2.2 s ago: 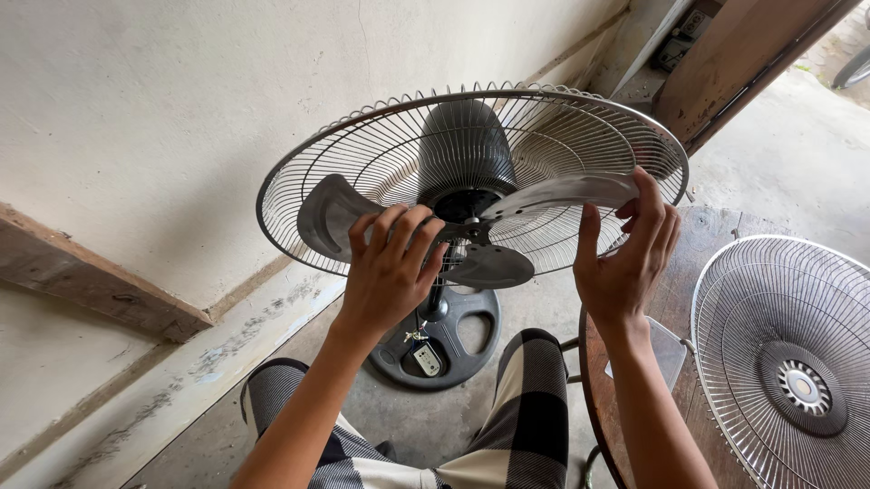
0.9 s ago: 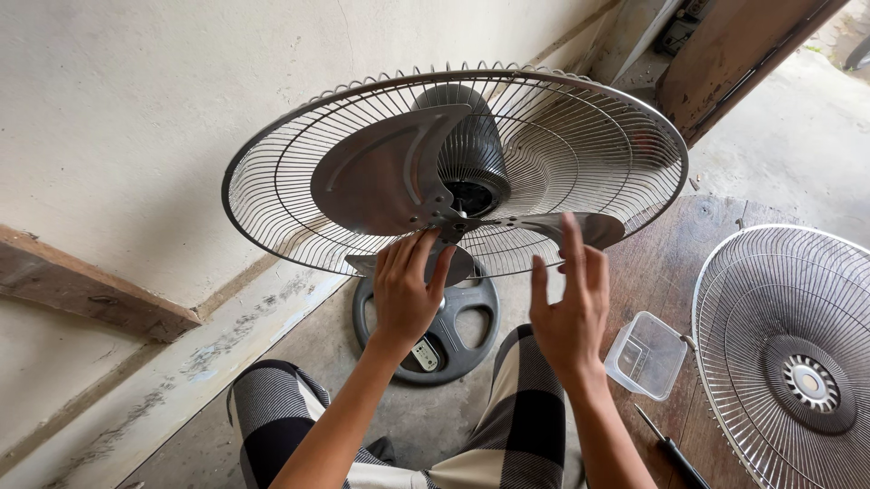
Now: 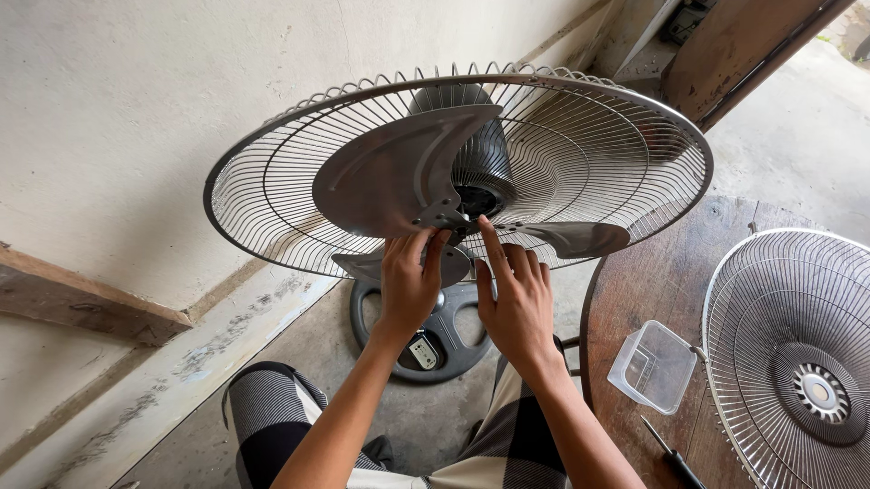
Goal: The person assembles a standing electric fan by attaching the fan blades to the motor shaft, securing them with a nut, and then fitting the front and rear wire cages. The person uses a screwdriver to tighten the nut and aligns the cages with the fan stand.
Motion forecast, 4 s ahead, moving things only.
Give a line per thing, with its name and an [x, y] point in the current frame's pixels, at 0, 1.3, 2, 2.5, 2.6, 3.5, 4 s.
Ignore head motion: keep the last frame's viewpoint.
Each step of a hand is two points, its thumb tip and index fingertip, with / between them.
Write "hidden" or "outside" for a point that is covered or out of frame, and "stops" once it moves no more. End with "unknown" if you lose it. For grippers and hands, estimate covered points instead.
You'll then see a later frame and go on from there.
left hand: [446, 235]/[447, 232] [449, 265]/[438, 247] [441, 280]/[434, 268] [440, 285]/[434, 271] [442, 289]/[436, 275] [441, 332]/[448, 314] [336, 363]/[373, 330]
right hand: [482, 264]/[488, 219] [466, 282]/[497, 229] [479, 286]/[500, 237] [477, 298]/[499, 248] [482, 301]/[503, 253] [469, 330]/[501, 293] [356, 397]/[443, 377]

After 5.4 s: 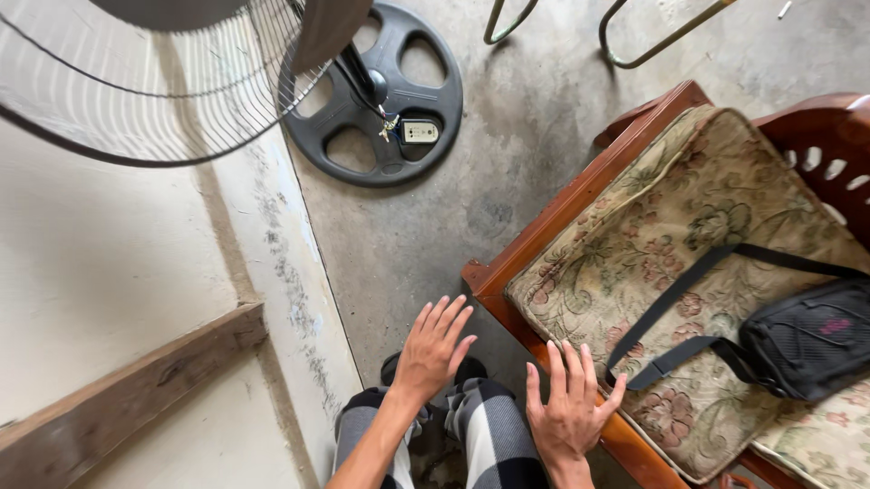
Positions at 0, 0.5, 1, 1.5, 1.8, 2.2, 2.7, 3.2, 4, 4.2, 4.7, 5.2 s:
small metal screw: hidden hidden hidden hidden [505, 265] [505, 265] hidden hidden [436, 416] outside hidden hidden
left hand: [472, 339]/[467, 306] [479, 298]/[495, 255] [478, 280]/[491, 236] [477, 280]/[474, 246] [469, 288]/[469, 259] [477, 297]/[479, 267] [512, 310]/[520, 280] [504, 323]/[503, 302] [386, 427]/[365, 407] outside unknown
right hand: [533, 364]/[553, 343] [550, 340]/[561, 335] [563, 327]/[576, 315] [497, 325]/[485, 299] [497, 306]/[495, 272] [519, 282]/[526, 253] [547, 275]/[553, 255] [535, 312]/[537, 301] [431, 433]/[439, 426] outside unknown

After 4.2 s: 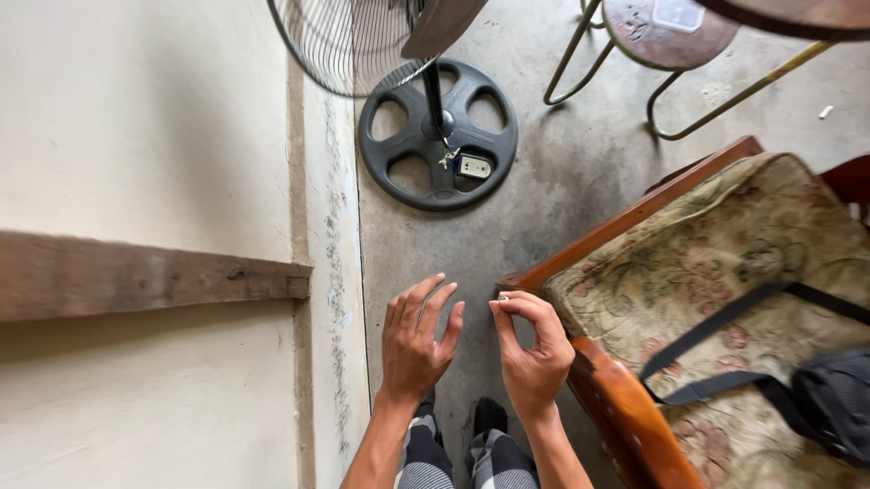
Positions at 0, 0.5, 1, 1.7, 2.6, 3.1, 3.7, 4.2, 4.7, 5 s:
three-blade metal fan propeller: [438, 24] [438, 24] [438, 24] [438, 24] outside outside outside outside outside outside
small metal screw: [502, 297] [619, 192] outside outside hidden hidden hidden hidden hidden hidden
left hand: [458, 306]/[451, 286] [525, 226]/[515, 179] outside outside outside outside outside outside outside outside
right hand: [497, 307]/[505, 301] [606, 202]/[653, 165] outside outside outside outside outside outside outside outside

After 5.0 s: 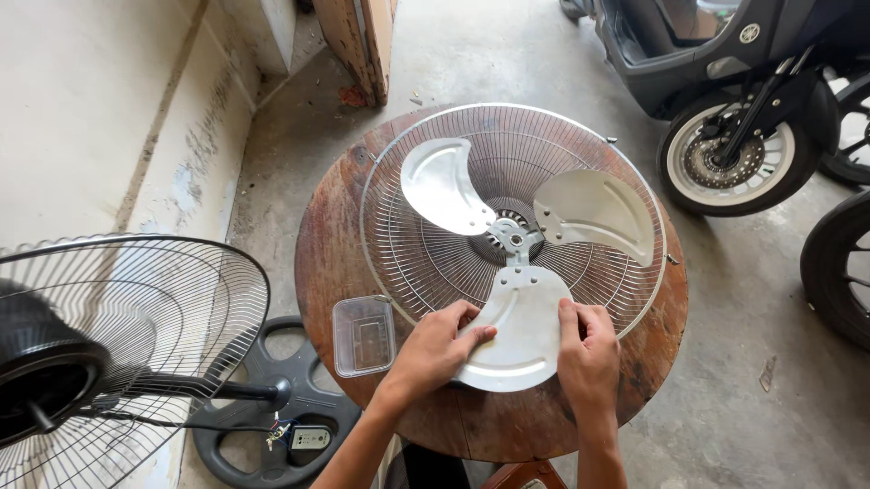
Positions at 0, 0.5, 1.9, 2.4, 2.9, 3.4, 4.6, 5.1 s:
three-blade metal fan propeller: [515, 239] [500, 237] [478, 171] stops
small metal screw: hidden hidden outside outside [116, 470] [81, 394] hidden hidden
left hand: [493, 328]/[481, 319] [489, 305]/[476, 305] outside outside [98, 477]/[119, 466] [45, 417]/[77, 405] [29, 416]/[64, 410] [23, 419]/[61, 416]
right hand: [568, 301]/[561, 306] [551, 321]/[555, 300] outside outside [130, 472]/[125, 457] [90, 394]/[87, 388] [64, 380]/[51, 376] [52, 384]/[52, 378]

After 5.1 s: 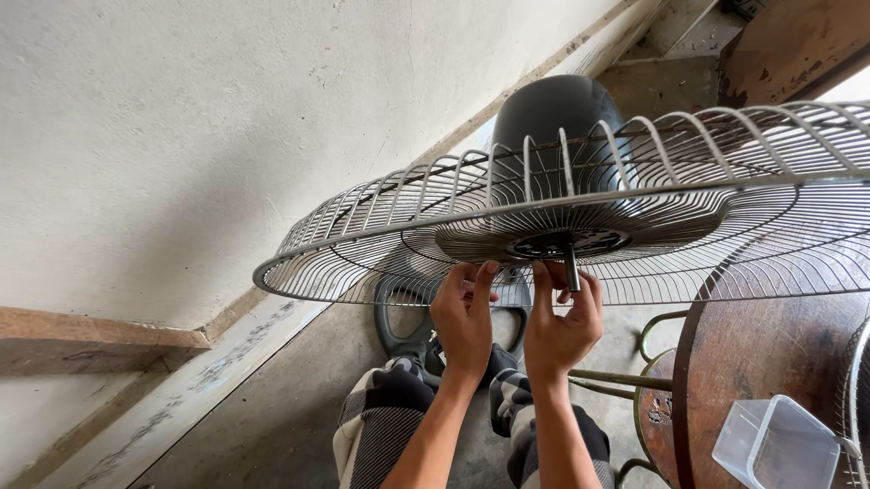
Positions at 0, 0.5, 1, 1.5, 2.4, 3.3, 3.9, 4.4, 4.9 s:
left hand: [494, 269]/[490, 278] [498, 268]/[492, 277] [495, 270]/[494, 272] [491, 264]/[501, 272] [493, 263]/[498, 271] [489, 263]/[495, 267] [481, 256]/[502, 265] stops

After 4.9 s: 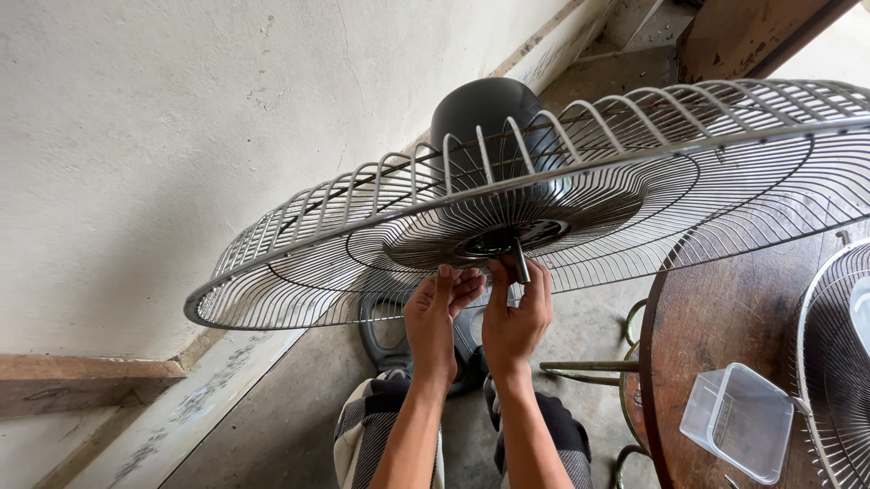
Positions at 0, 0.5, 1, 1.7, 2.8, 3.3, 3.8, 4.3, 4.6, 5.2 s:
black-handled screwdriver: hidden hidden hidden outside outside [683, 450] [678, 453] [634, 425] [587, 390] [511, 307]
left hand: [444, 266]/[467, 273] [441, 269]/[460, 279] [473, 271]/[461, 266] [482, 261]/[460, 260] [478, 276]/[453, 281] [471, 269]/[439, 286] [474, 266]/[436, 288] [475, 262]/[438, 282] stops
right hand: [498, 263]/[508, 257] [493, 265]/[506, 259] [496, 264]/[504, 253] [505, 279]/[504, 259] outside/[686, 483] outside outside outside [638, 476]/[647, 450] [524, 344]/[528, 321]

